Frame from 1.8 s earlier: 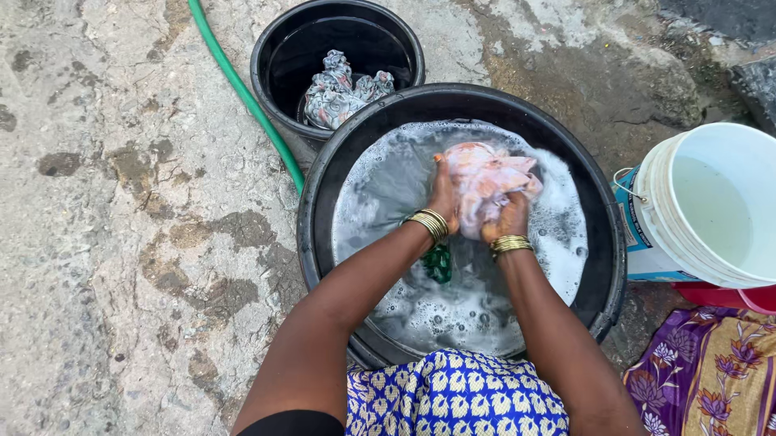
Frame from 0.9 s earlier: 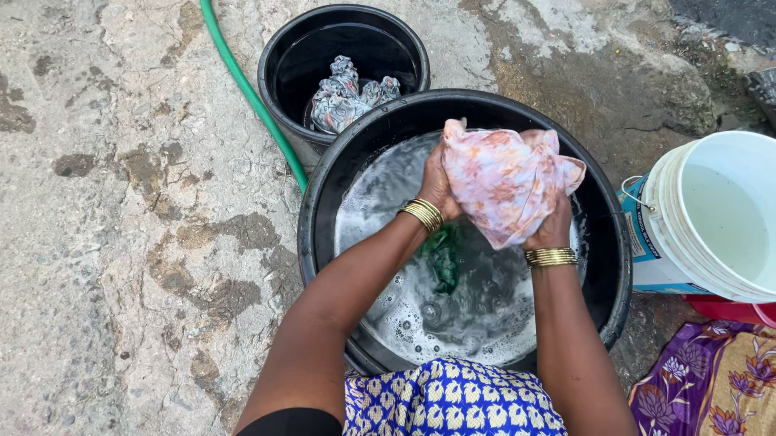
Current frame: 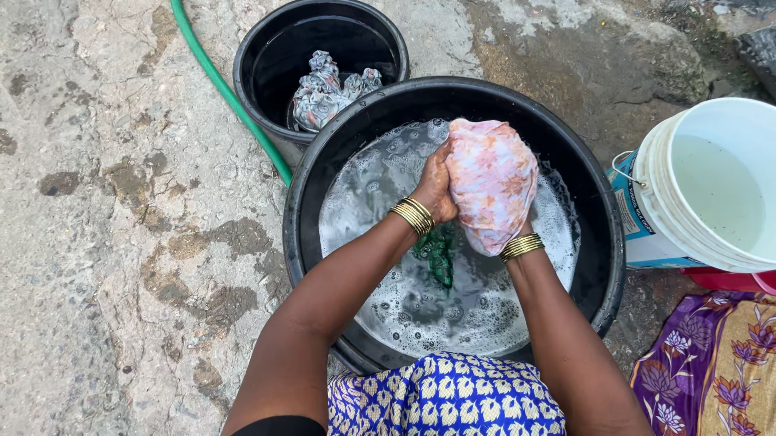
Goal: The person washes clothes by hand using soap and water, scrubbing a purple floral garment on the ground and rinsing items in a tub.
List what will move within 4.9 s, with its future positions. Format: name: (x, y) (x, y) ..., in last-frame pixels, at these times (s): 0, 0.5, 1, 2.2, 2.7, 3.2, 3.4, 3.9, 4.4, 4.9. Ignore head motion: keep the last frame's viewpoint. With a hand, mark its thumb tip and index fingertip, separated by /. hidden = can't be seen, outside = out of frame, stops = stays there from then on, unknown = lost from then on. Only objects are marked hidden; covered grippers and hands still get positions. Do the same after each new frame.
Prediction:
pink floral cloth: (491, 182) (510, 158) (354, 62) (311, 113) (311, 113) (311, 113) (311, 113) (311, 113) (311, 113) hidden
green patterned cloth: (438, 254) (438, 254) (438, 254) (498, 210) (497, 211) (487, 225) (486, 211) (462, 173) stops
purple and gold floral garment: (712, 366) (712, 366) (712, 366) (712, 366) (712, 366) (712, 366) (712, 366) (712, 366) (712, 366) outside
left hand: (454, 134)/(486, 141) (475, 121)/(495, 128) (317, 80)/(342, 66) (431, 220)/(435, 211) (438, 226)/(430, 231) (449, 185)/(445, 200) (446, 178)/(423, 181) (475, 256)/(481, 221) (597, 304)/(599, 288) outside
right hand: (480, 169)/(475, 147) (538, 147)/(506, 129) (452, 62)/(454, 45) (517, 211)/(532, 194) (504, 208)/(521, 216) (529, 210)/(516, 220) (498, 242)/(516, 232) (471, 298)/(484, 276) (624, 320)/(621, 306) outside

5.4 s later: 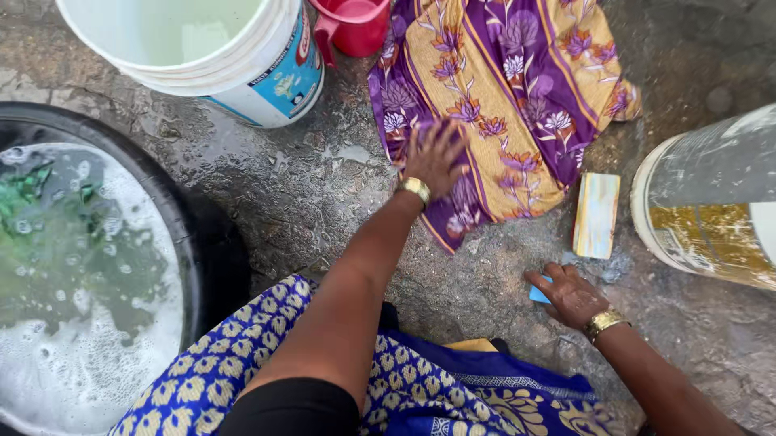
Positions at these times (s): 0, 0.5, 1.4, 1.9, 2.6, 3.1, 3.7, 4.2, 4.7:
purple and gold floral garment: (497, 107) (496, 103) (487, 102) (493, 89) (493, 89) (493, 89) (493, 89) (492, 66) (491, 76)
blue soap bar: (540, 289) (508, 217) (412, 224) (404, 224) (448, 175) (462, 159) (431, 181) (424, 175) (401, 236)
red plastic mug: (354, 21) (354, 21) (354, 21) (354, 21) (397, 63) (401, 98) outside (337, 1) (337, 1)
left hand: (467, 168)/(467, 136) (442, 248)/(451, 234) (412, 293)/(410, 293) (416, 119)/(402, 99) (379, 115)/(376, 99) (382, 135)/(379, 130) (355, 43)/(316, 9) (419, 236)/(435, 205) (424, 302)/(426, 294)
right hand: (547, 310)/(524, 273) (512, 239)/(499, 210) (418, 234)/(414, 230) (411, 232)/(404, 223) (441, 190)/(446, 182) (442, 174)/(441, 167) (428, 185)/(430, 176) (432, 173)/(432, 158) (402, 239)/(396, 214)

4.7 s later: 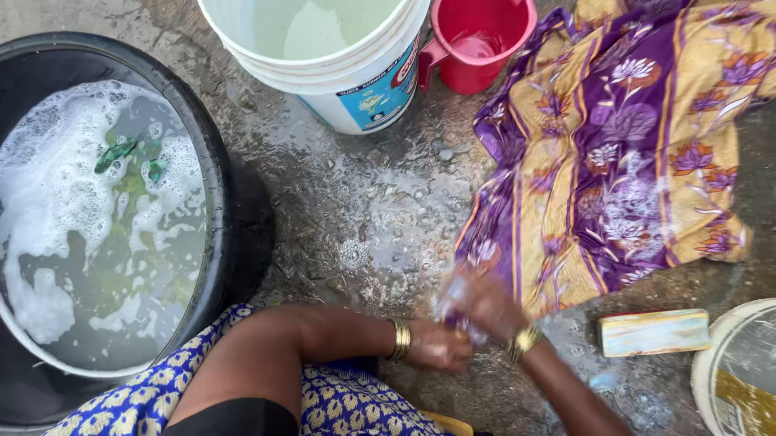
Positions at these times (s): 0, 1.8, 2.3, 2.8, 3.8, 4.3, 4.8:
purple and gold floral garment: (612, 157) (600, 158) (588, 161) (594, 161) (593, 163) (596, 157) (603, 151)
blue soap bar: (457, 291) (497, 205) (719, 243) (628, 196) (666, 244) stops
left hand: (456, 365)/(460, 356) (429, 179)/(425, 147) (417, 186)/(416, 154) (420, 195)/(423, 158) (444, 230)/(450, 197) (441, 235)/(448, 197) (505, 261)/(525, 255)
right hand: (457, 294)/(459, 264) (473, 214)/(487, 201) (648, 223)/(675, 223) (584, 210)/(591, 195) (496, 244)/(518, 221) (465, 235)/(487, 206) (563, 230)/(590, 201)

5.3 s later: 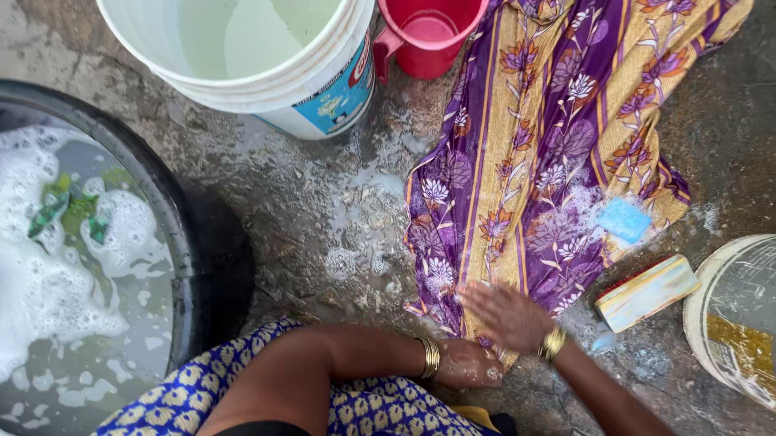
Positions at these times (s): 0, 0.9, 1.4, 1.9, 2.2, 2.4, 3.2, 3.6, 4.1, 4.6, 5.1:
purple and gold floral garment: (546, 170) (548, 157) (550, 149) (567, 146) (553, 147) (552, 132) (545, 138) (520, 142) (504, 148) (508, 178) (497, 178)
blue soap bar: (623, 220) (623, 220) (623, 220) (623, 220) (623, 220) (623, 220) (623, 220) (611, 228) (614, 158) (516, 187) (543, 144)
left hand: (495, 385)/(502, 370) (466, 162)/(474, 126) (476, 253)/(499, 218) (492, 219)/(503, 187) (514, 302)/(531, 262) (507, 222)/(517, 190) (433, 242)/(450, 222) (455, 252)/(449, 248) (481, 271)/(494, 264) (466, 352)/(476, 351) (488, 279)/(508, 243)
right hand: (476, 329)/(463, 295) (509, 187)/(532, 150) (543, 145)/(567, 114) (567, 160)/(602, 138) (430, 170)/(442, 138) (561, 155)/(591, 127) (530, 219)/(564, 193) (560, 233)/(583, 214) (585, 164)/(605, 149) (504, 197)/(504, 188) (540, 224)/(553, 210)

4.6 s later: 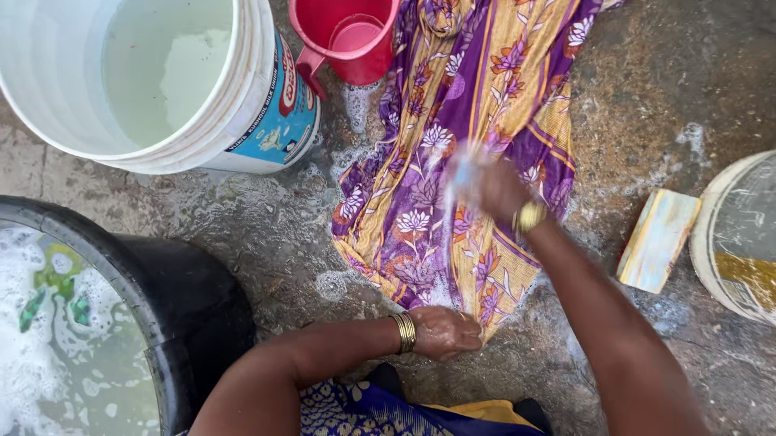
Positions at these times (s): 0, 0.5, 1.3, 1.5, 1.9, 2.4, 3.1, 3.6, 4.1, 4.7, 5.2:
purple and gold floral garment: (461, 163) (444, 169) (444, 147) (450, 149) (460, 160) (446, 170) (448, 171) (446, 171) (439, 172) (446, 168) (456, 146)
blue soap bar: (464, 173) (492, 118) stops
scrub brush with red bristles: (658, 240) (658, 240) (658, 240) (658, 240) (662, 232) (534, 280) (449, 309) (557, 257) (524, 267) (531, 261) (522, 213)
left hand: (461, 348)/(470, 345) (457, 274)/(467, 233) (458, 222)/(457, 191) (436, 180)/(423, 144) (434, 272)/(433, 239) (423, 286)/(420, 269) (421, 287)/(419, 262) (420, 285)/(418, 260) (421, 285)/(418, 262) (419, 289)/(422, 266) (441, 293)/(454, 279)
right hand: (457, 186)/(456, 175) (501, 203)/(512, 185) (502, 207)/(522, 174) (490, 235)/(519, 191) (619, 233)/(675, 213) (526, 275)/(535, 252) (479, 305)/(488, 283) (517, 266)/(546, 240) (514, 273)/(540, 257) (528, 263)/(549, 233) (518, 213)/(541, 196)

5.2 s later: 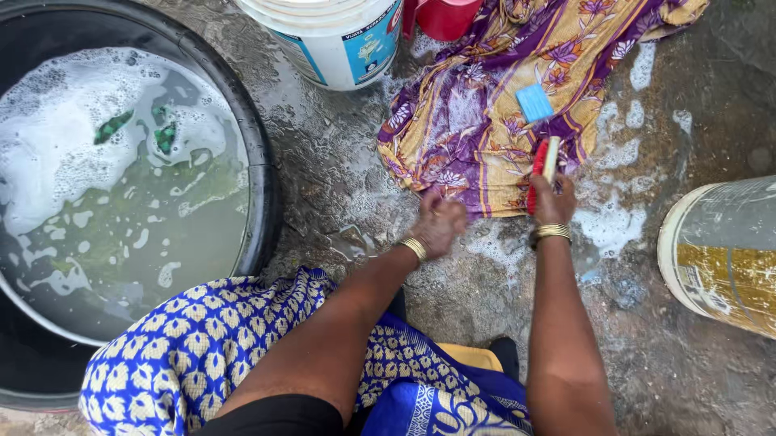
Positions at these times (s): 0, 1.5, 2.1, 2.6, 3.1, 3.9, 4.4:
purple and gold floral garment: (503, 109) (539, 134) (560, 117) (551, 132) (552, 122) (553, 113) (541, 110)
scrub brush with red bristles: (544, 170) (560, 229) (650, 214) (630, 209) (638, 212) (633, 194) (572, 203)
left hand: (451, 232)/(464, 224) (473, 241)/(484, 219) (519, 197)/(519, 198) (485, 198)/(484, 189) (493, 212)/(492, 204) (476, 213)/(463, 207) (480, 204)/(491, 190)
right hand: (533, 179)/(550, 178) (570, 242)/(581, 232) (620, 224)/(648, 212) (602, 223)/(627, 212) (608, 226)/(632, 209) (609, 211)/(635, 192) (558, 220)/(577, 206)

